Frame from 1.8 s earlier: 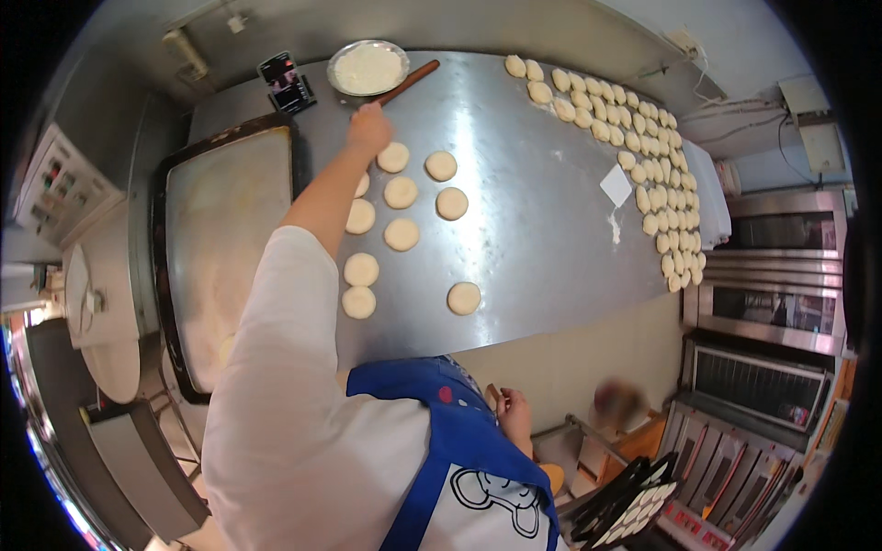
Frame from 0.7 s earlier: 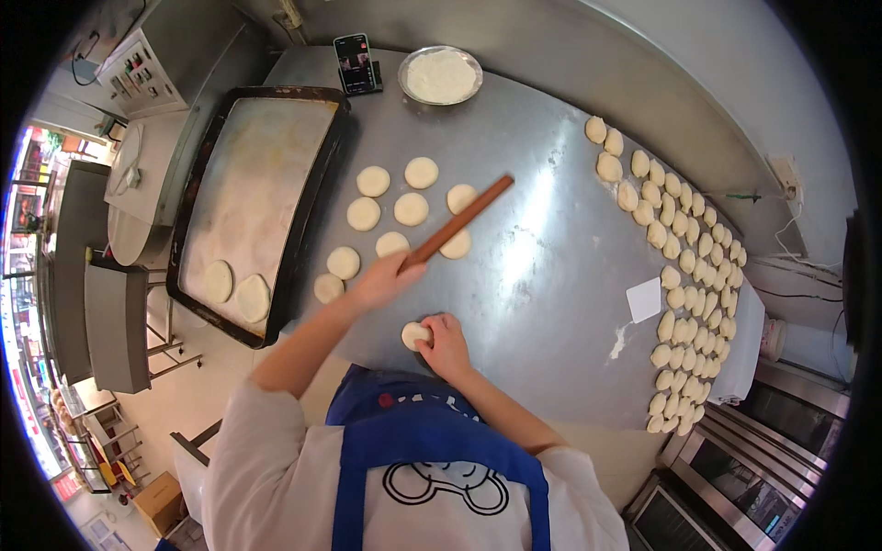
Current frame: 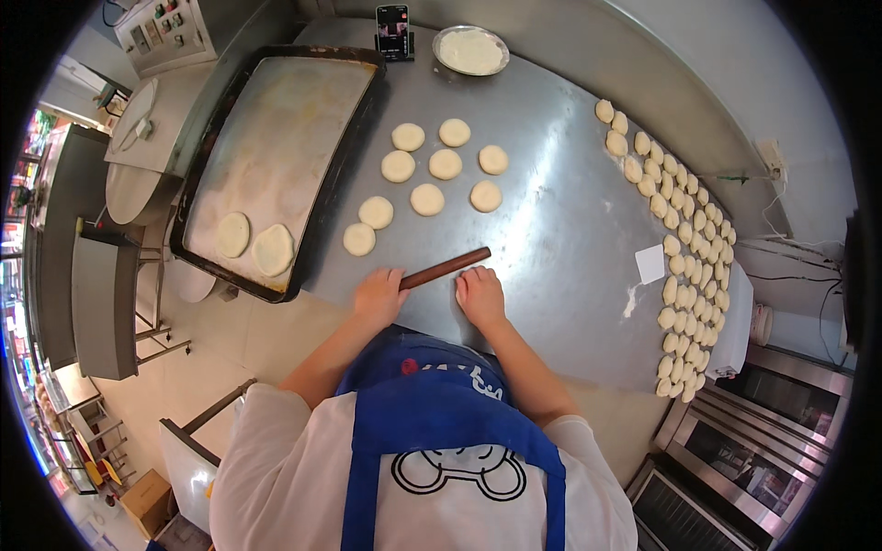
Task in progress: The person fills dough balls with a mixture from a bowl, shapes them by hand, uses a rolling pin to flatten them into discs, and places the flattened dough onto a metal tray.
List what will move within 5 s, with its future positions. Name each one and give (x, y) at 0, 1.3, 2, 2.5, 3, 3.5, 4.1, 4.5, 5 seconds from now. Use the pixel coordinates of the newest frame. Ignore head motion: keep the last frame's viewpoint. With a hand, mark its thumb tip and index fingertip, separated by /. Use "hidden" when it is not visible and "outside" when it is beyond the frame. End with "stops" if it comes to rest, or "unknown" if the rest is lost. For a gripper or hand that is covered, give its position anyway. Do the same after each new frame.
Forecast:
wooden rolling pin: (433, 271) (429, 259) (459, 308) (468, 322) (467, 293) (463, 296) (451, 306) (450, 322) (453, 308)
round dough piece: (475, 285) hidden (467, 296) (470, 297) (460, 290) (460, 290) (467, 286) (441, 294) (309, 190)
left hand: (406, 292)/(400, 273) (404, 294)/(402, 274) (433, 329)/(441, 293) (468, 298)/(461, 284) (443, 294)/(437, 254) (442, 297)/(446, 255) (460, 281)/(460, 265) (429, 281)/(429, 273) (289, 169)/(308, 172)
right hand: (459, 280)/(465, 281) (434, 275)/(450, 243) (480, 329)/(493, 305) (477, 335)/(486, 316) (483, 313)/(490, 299) (480, 306)/(496, 280) (474, 324)/(483, 299) (489, 330)/(490, 316) (489, 329)/(494, 315)

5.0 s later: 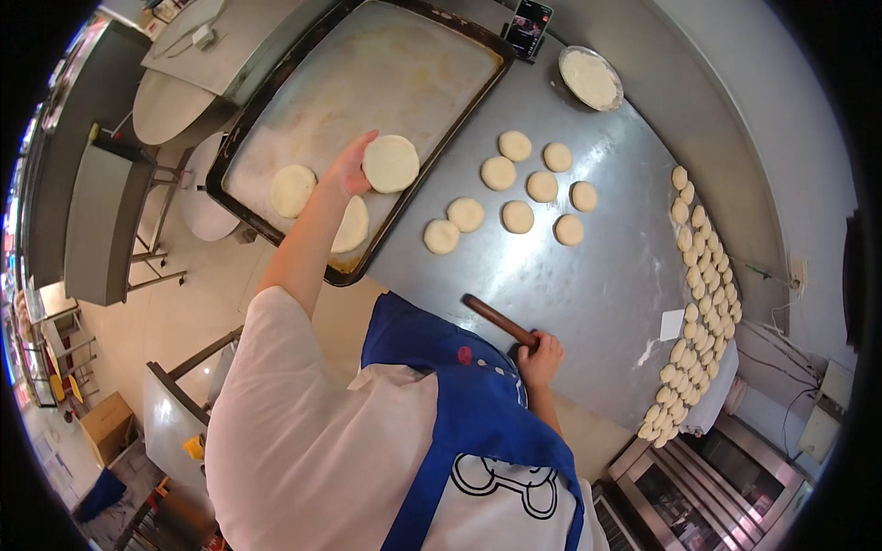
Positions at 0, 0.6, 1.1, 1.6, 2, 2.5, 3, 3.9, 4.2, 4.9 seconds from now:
wooden rolling pin: (507, 324) (516, 331) (504, 292) (521, 273) (509, 265) (507, 267) (535, 327) (533, 316) (517, 352) (483, 285)
round dough piece: (568, 230) (568, 230) (545, 264) (529, 309) (527, 310) (524, 311) (532, 317) (530, 310) (539, 322) (520, 307)
left hand: (374, 132)/(393, 141) (486, 295)/(501, 273) (479, 305)/(487, 286) (491, 286)/(499, 265) (478, 286)/(484, 263) (470, 288)/(479, 263) (505, 326)/(519, 295) (532, 301)/(535, 287) (543, 319)/(541, 309) (462, 313)/(450, 301)
right hand: (527, 347)/(535, 336) (553, 289)/(565, 279) (544, 265)/(552, 254) (511, 305)/(522, 297) (517, 287)/(536, 263) (517, 283)/(538, 261) (552, 321)/(561, 319) (541, 316)/(559, 299) (532, 359)/(540, 349) (512, 291)/(520, 294)

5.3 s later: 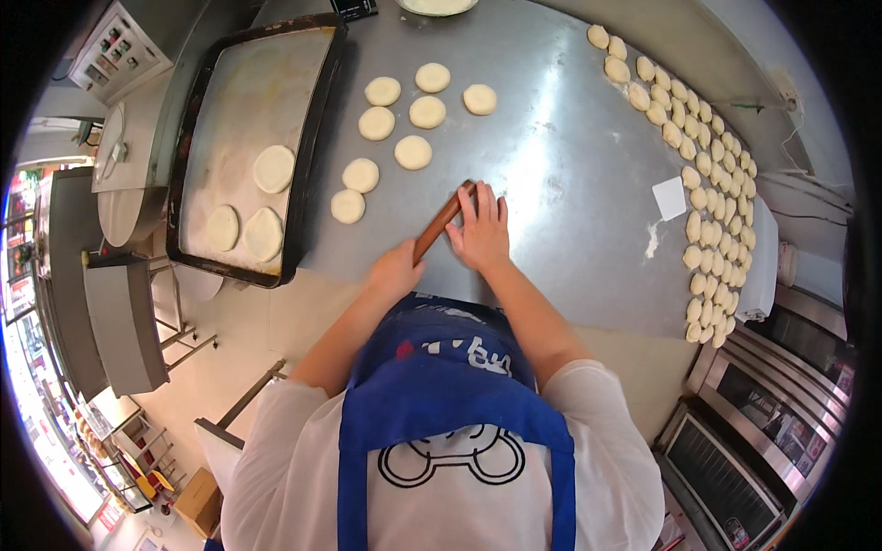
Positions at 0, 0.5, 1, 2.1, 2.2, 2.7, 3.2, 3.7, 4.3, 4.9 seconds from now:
wooden rolling pin: (434, 229) (478, 221) (483, 206) (481, 277) (477, 277) (485, 255) (480, 258) (470, 276) (451, 211) (449, 199)
round dough piece: (472, 239) (477, 236) (477, 236) (478, 255) (459, 252) (289, 112) (292, 111) (284, 110) stops
round dough piece: (412, 152) (412, 152) (412, 152) (412, 152) (412, 152) (412, 152) (412, 152) (408, 155) (479, 250) hidden
left hand: (424, 265)/(413, 252) (466, 202)/(455, 158) (471, 187)/(468, 147) (484, 254)/(477, 245) (451, 240)/(446, 232) (260, 107)/(282, 96) (288, 104)/(273, 93) (449, 283)/(459, 262) (432, 235)/(430, 213) (430, 229)/(428, 204)
right hand: (451, 227)/(463, 200) (503, 206)/(519, 190) (506, 189)/(522, 166) (512, 281)/(512, 265) (514, 279)/(513, 264) (511, 277)/(515, 261) (499, 277)/(510, 261) (422, 156)/(431, 144) (475, 232)/(477, 229) (450, 239)/(467, 203)

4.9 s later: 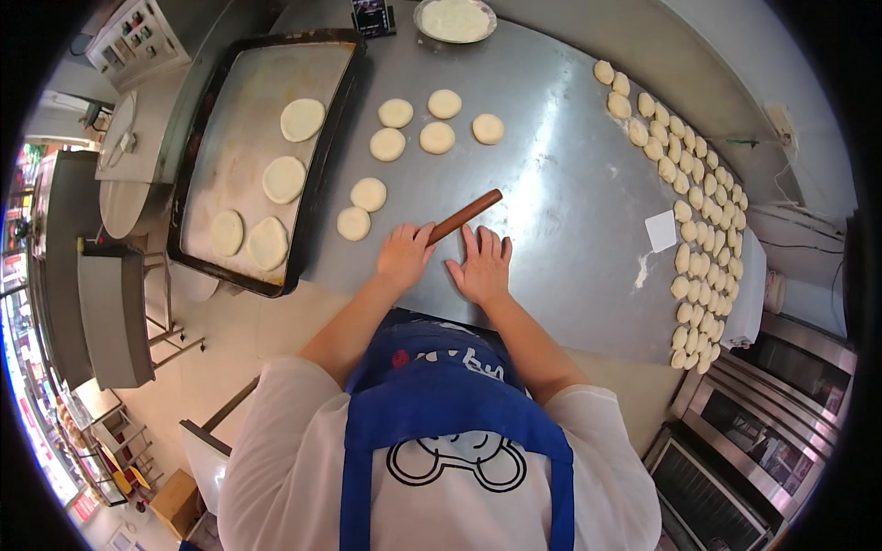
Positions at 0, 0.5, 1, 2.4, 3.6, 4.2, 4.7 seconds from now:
wooden rolling pin: (452, 223) (433, 231) (476, 272) (475, 261) (463, 291) (475, 301) (484, 286)
round dough piece: hidden hidden (476, 271) (476, 271) (467, 266) (405, 183) (324, 72)
left hand: (431, 252)/(431, 227) (410, 263)/(410, 236) (457, 266)/(451, 228) (452, 255)/(440, 219) (462, 261)/(461, 247) (387, 166)/(400, 163) (304, 56)/(324, 59)
right hand: (450, 263)/(469, 229) (447, 252)/(467, 217) (498, 260)/(509, 256) (496, 279)/(499, 266) (476, 308)/(485, 280) (505, 310)/(508, 296) (502, 313)/(512, 299)

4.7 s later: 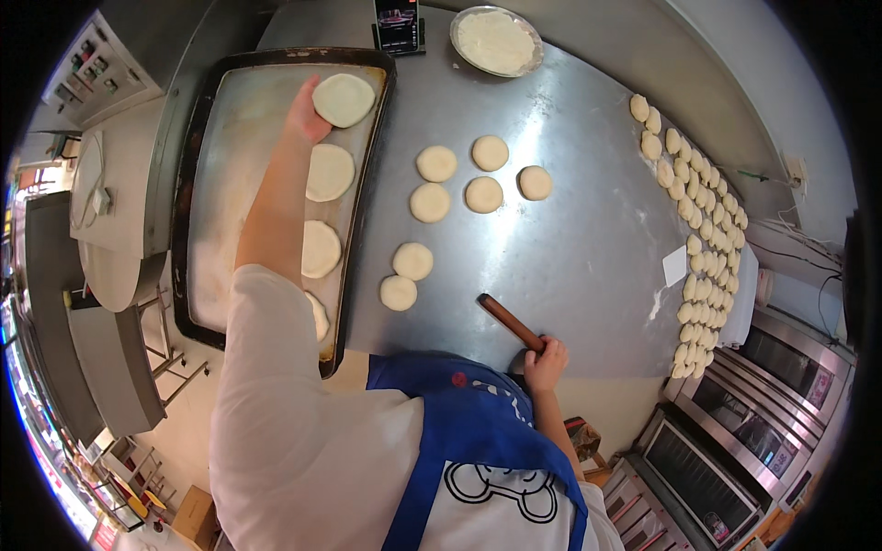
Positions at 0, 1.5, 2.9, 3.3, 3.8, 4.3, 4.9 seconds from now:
wooden rolling pin: (517, 326) (490, 280) (472, 277) (511, 329) (514, 324) (513, 336) (504, 330)
round dough piece: (535, 183) (523, 330) hidden (527, 330) (527, 330) (528, 326) (508, 320)
left hand: (315, 75)/(338, 77) (471, 302)/(471, 282) (450, 316)/(448, 291) (490, 326)/(498, 299) (499, 320)/(503, 292) (523, 319)/(517, 307) (487, 326)/(481, 291)
right hand: (535, 352)/(544, 339) (511, 316)/(514, 306) (484, 309)/(503, 271) (526, 323)/(538, 313) (534, 318)/(551, 294) (528, 349)/(538, 332) (522, 346)/(531, 324)

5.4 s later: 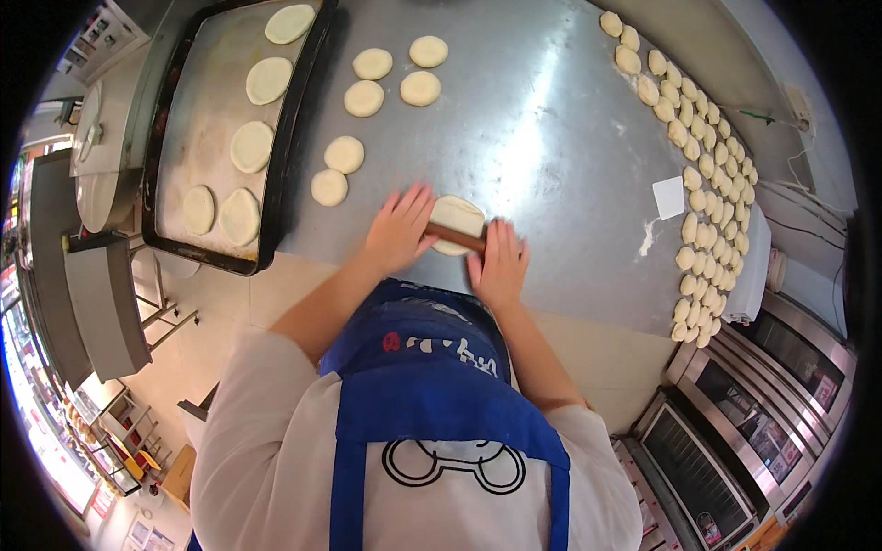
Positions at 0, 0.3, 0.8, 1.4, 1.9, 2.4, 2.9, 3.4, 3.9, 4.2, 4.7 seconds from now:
wooden rolling pin: (453, 237) (449, 200) (454, 258) (464, 244) (480, 232) (431, 229) (437, 237) (428, 190) (426, 189) (417, 188) (413, 183)
round dough piece: (455, 225) (455, 225) (455, 227) (227, 173) (183, 200) (166, 206) stops
round dough piece: (328, 187) (328, 187) (328, 187) (328, 187) (328, 187) (328, 187) (336, 215) (468, 224) hidden hidden hidden
left hand: (435, 232)/(432, 192) (427, 185)/(425, 150) (454, 215)/(451, 203) (208, 173)/(228, 157) (167, 195)/(175, 191) (361, 224)/(364, 204) (419, 259)/(417, 242) (417, 211)/(416, 189) (413, 209)/(413, 184) (403, 213)/(401, 185) (390, 222)/(386, 193)
right hand: (475, 249)/(493, 220) (475, 183)/(491, 153) (484, 266)/(490, 249) (494, 260)/(499, 244) (502, 258)/(511, 245) (449, 232)/(449, 208) (340, 215)/(336, 205) (452, 220)/(457, 211) (431, 234)/(443, 200) (431, 216)/(449, 179) (421, 206)/(442, 165)

